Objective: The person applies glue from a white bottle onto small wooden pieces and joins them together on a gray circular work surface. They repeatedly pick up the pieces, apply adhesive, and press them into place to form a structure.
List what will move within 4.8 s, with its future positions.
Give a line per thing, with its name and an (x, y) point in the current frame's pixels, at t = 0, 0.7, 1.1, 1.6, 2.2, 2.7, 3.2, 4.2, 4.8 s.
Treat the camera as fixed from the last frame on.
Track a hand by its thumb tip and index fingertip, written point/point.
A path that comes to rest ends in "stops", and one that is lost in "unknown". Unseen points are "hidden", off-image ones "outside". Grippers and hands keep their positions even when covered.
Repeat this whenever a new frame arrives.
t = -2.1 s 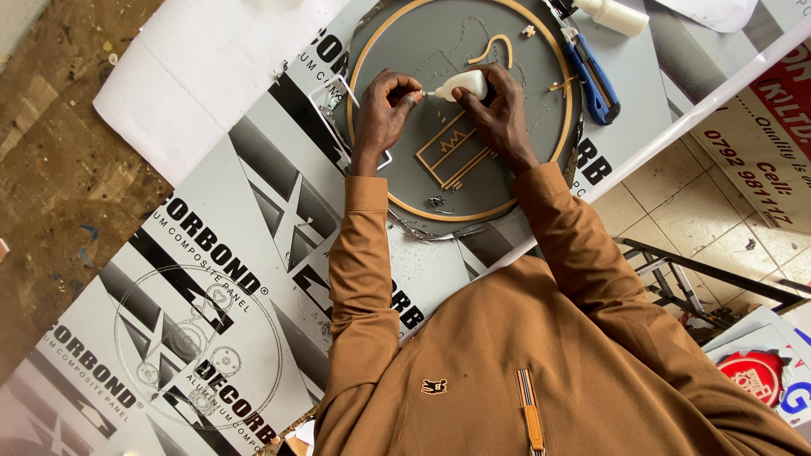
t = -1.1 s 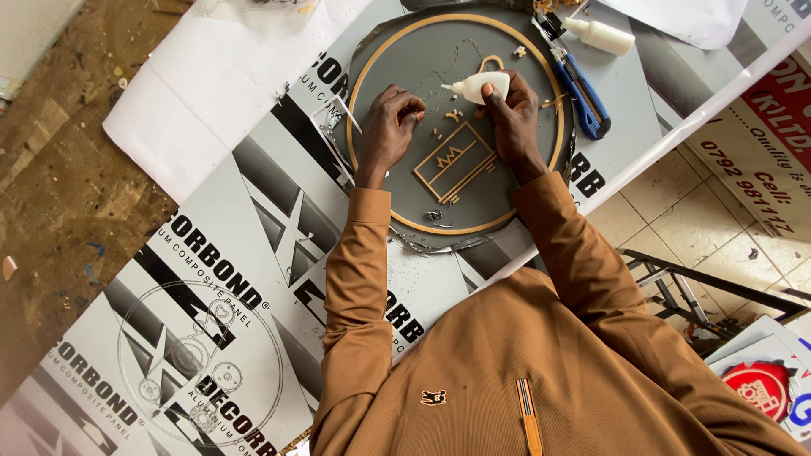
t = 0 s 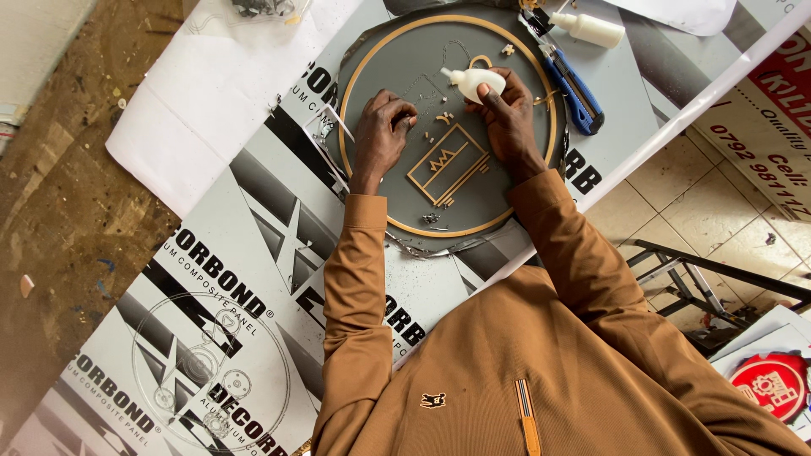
white glue bottle: (478, 84) (421, 57) stops
right hand: (480, 87)/(482, 75) (418, 70)/(425, 45) (446, 97)/(442, 88) (439, 112)/(439, 109) (449, 111)/(449, 109) stops

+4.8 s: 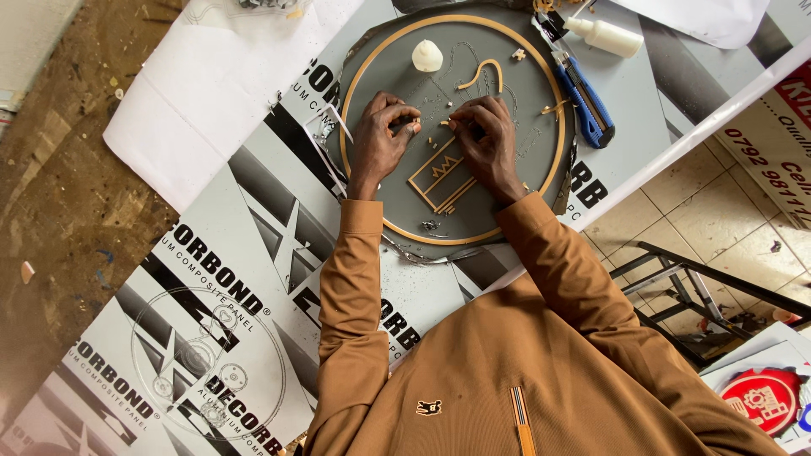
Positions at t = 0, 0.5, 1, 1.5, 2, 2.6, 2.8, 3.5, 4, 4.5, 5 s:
small wooden piece: (417, 125) (415, 120) (407, 119) stops
left hand: (418, 126)/(419, 117) (407, 124)/(414, 116) (397, 122)/(406, 117) (393, 122)/(403, 116) (392, 121)/(402, 116) (393, 119)/(402, 116) (394, 120)/(402, 115) (401, 119)/(403, 116) stops
right hand: (450, 118)/(451, 118) (423, 121)/(422, 114) (418, 121)/(415, 116) stops

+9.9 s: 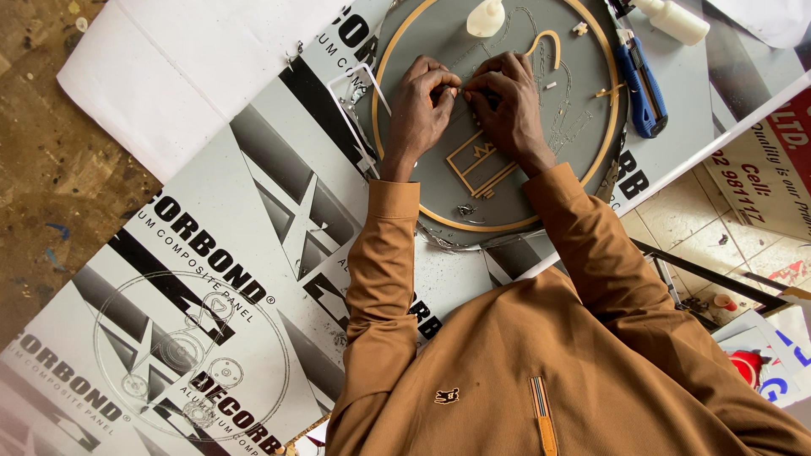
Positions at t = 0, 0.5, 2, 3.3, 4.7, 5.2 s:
right hand: (464, 90)/(466, 89) (465, 91)/(468, 90) (466, 91)/(464, 86) (499, 75)/(489, 70) (501, 83)/(490, 76) (517, 98)/(509, 97)

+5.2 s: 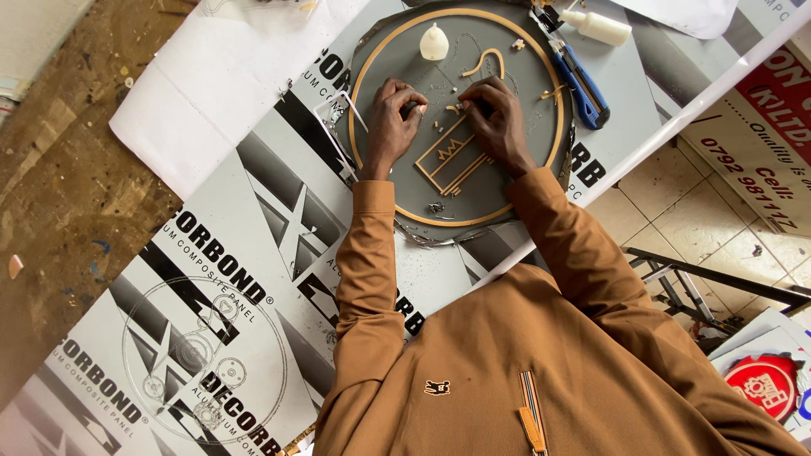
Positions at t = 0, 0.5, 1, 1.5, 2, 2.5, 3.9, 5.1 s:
left hand: (421, 107)/(424, 106) (419, 103)/(421, 102) (423, 104)/(413, 89) (423, 104)/(413, 88) (421, 105)/(414, 89) (420, 105)/(410, 94) stops

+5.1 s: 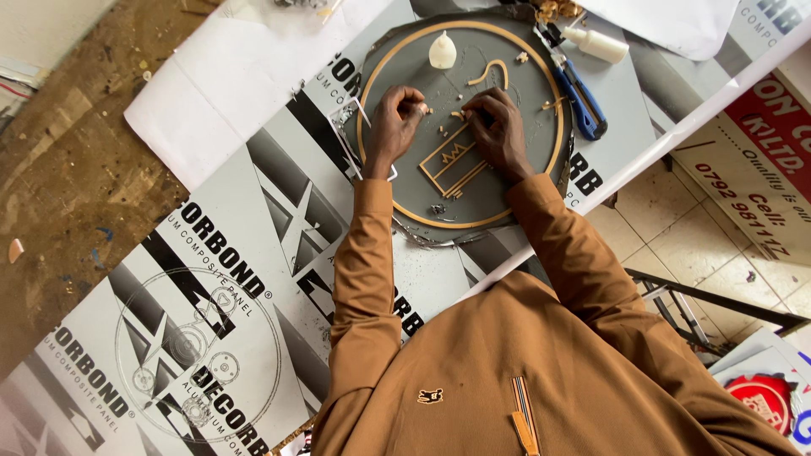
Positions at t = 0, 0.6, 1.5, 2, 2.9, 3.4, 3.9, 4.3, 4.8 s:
left hand: (423, 106)/(422, 101) (428, 136)/(426, 124) (439, 131)/(441, 125) (437, 119)/(436, 113) (444, 128)/(442, 121) stops
right hand: (466, 110)/(462, 109) (467, 110)/(465, 109) (468, 109)/(464, 107) (467, 109)/(464, 108) (456, 126)/(453, 122) (456, 128)/(454, 127) stops

